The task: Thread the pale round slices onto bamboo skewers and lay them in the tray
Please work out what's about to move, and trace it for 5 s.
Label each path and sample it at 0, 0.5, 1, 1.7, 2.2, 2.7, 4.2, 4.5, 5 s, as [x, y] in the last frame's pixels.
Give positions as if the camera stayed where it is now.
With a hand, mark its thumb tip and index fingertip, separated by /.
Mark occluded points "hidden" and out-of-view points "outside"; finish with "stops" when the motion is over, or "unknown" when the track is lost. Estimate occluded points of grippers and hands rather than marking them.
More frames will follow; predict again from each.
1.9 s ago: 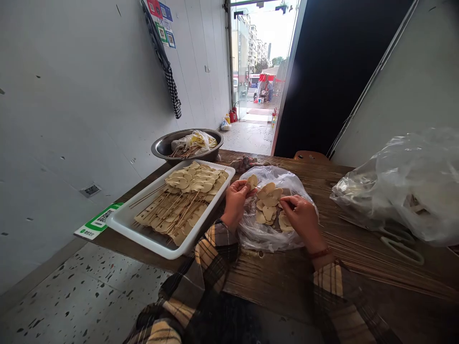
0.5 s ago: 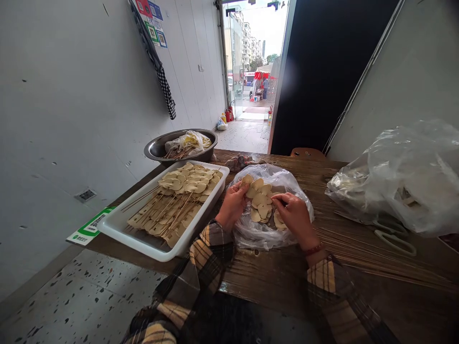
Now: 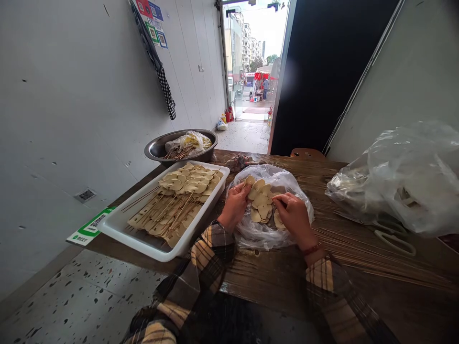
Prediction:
bamboo skewer with pale slices: [263, 191] [267, 190] [272, 186] [272, 187] [275, 198] stops
pale round slice: [249, 182] [256, 183] [261, 179] [263, 180] [266, 195] stops
left hand: [254, 184]/[255, 186] [260, 187]/[262, 188] [264, 210]/[260, 209] [256, 189]/[251, 189] [249, 186]/[249, 186] [250, 185]/[249, 186] [251, 189]/[252, 187] stops
right hand: [274, 199]/[271, 203] [277, 197]/[273, 198] [282, 193]/[278, 195] [284, 195]/[282, 196] [290, 206]/[288, 207] [291, 205]/[289, 206] [289, 206]/[286, 207] stops

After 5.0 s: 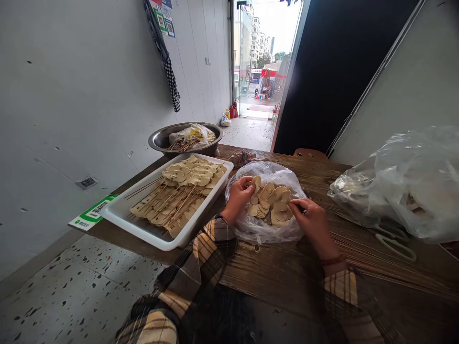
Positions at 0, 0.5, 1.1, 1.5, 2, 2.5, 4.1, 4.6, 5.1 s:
bamboo skewer with pale slices: [276, 195] [275, 195] [274, 195] [274, 194] [274, 195] [268, 195] [189, 171] [175, 173] [176, 172]
pale round slice: [268, 192] [267, 190] [266, 190] [267, 188] [267, 189] [258, 188] hidden hidden hidden
left hand: [257, 185]/[257, 181] [260, 182]/[260, 185] [264, 187]/[263, 190] [264, 185]/[265, 187] [266, 188]/[264, 186] [257, 184]/[258, 183] unknown
right hand: [290, 204]/[287, 205] [289, 204]/[287, 204] [288, 204]/[284, 206] [288, 204]/[285, 204] [287, 204]/[283, 205] [286, 208]/[283, 207] [157, 184]/[169, 186] [138, 185]/[146, 190] [251, 199]/[253, 198]

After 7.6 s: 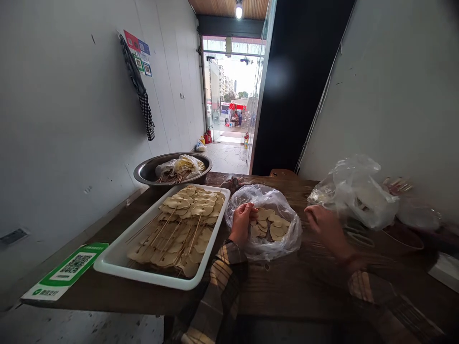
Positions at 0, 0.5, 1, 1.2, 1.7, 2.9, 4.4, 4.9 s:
thin bamboo skewer: [305, 210] [288, 210] [295, 208] [293, 215] [296, 205] [301, 206] [281, 212] [273, 216]
white plastic bag of slices: [265, 222] [265, 219] [266, 220] [267, 221] [275, 218] stops
left hand: [252, 202]/[254, 206] [256, 201]/[257, 205] [255, 201]/[255, 203] [256, 203]/[256, 203] [279, 216]/[276, 206] [267, 207]/[263, 209] [272, 222]/[273, 224] [263, 205]/[263, 207]
right hand: [307, 213]/[304, 214] [290, 213]/[287, 212] [291, 212]/[297, 208] [291, 221]/[295, 224] [296, 206]/[292, 214] [300, 210]/[299, 209] [287, 216]/[278, 212] [283, 221]/[276, 217]

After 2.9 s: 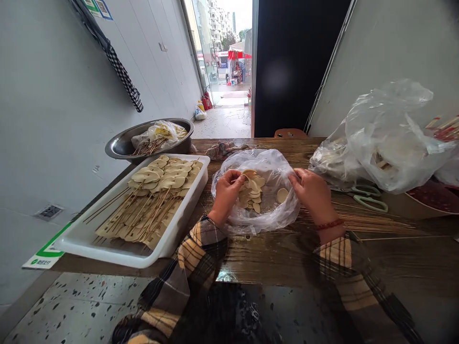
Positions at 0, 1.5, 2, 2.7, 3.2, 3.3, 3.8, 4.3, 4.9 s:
thin bamboo skewer: [291, 172] [263, 180] [253, 186] [254, 184] [255, 185] [256, 184] [257, 185] stops
left hand: [246, 176]/[243, 179] [254, 192]/[256, 194] [239, 174]/[242, 177] [244, 182]/[244, 180] [246, 182]/[245, 180] [248, 183]/[245, 181] [253, 185]/[250, 184] [247, 183]/[246, 180] [249, 185]/[249, 184]
right hand: [290, 176]/[290, 175] [270, 185]/[260, 181] [264, 192]/[257, 187] [265, 191]/[258, 186] [265, 190]/[259, 187] stops

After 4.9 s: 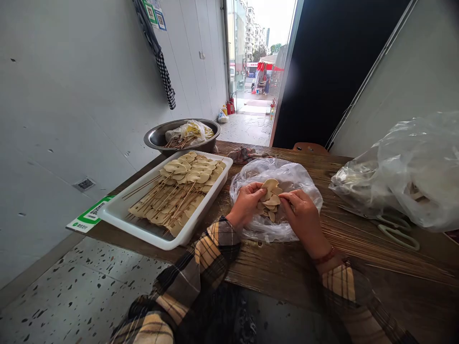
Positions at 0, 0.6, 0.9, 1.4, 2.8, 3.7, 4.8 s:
thin bamboo skewer: [275, 195] [276, 193] [277, 194] [277, 192] [285, 188] [283, 188] [286, 187]
large pale oval slice: [270, 188] [273, 190] [275, 192] [276, 192] [284, 187] [282, 188] [286, 187]
left hand: [270, 190]/[269, 190] [274, 191]/[271, 190] [278, 193]/[274, 193] [270, 184]/[267, 191] [269, 204]/[266, 200] [265, 187]/[265, 183] [264, 191]/[264, 194]
right hand: [282, 199]/[278, 198] [283, 198]/[281, 196] [282, 198]/[284, 194] [285, 196]/[283, 196] [292, 193]/[288, 192] stops

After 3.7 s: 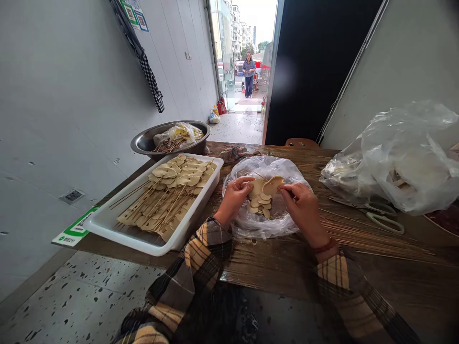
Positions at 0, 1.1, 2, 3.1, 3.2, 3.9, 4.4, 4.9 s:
pale round slice: hidden hidden [255, 194] [245, 179] [245, 178] [251, 180] stops
left hand: [256, 185]/[256, 181] [256, 189]/[256, 193] [258, 197]/[257, 198] [247, 181]/[245, 178] [248, 181]/[246, 178] [252, 185]/[252, 182] [249, 180]/[246, 176] [248, 181]/[247, 178]

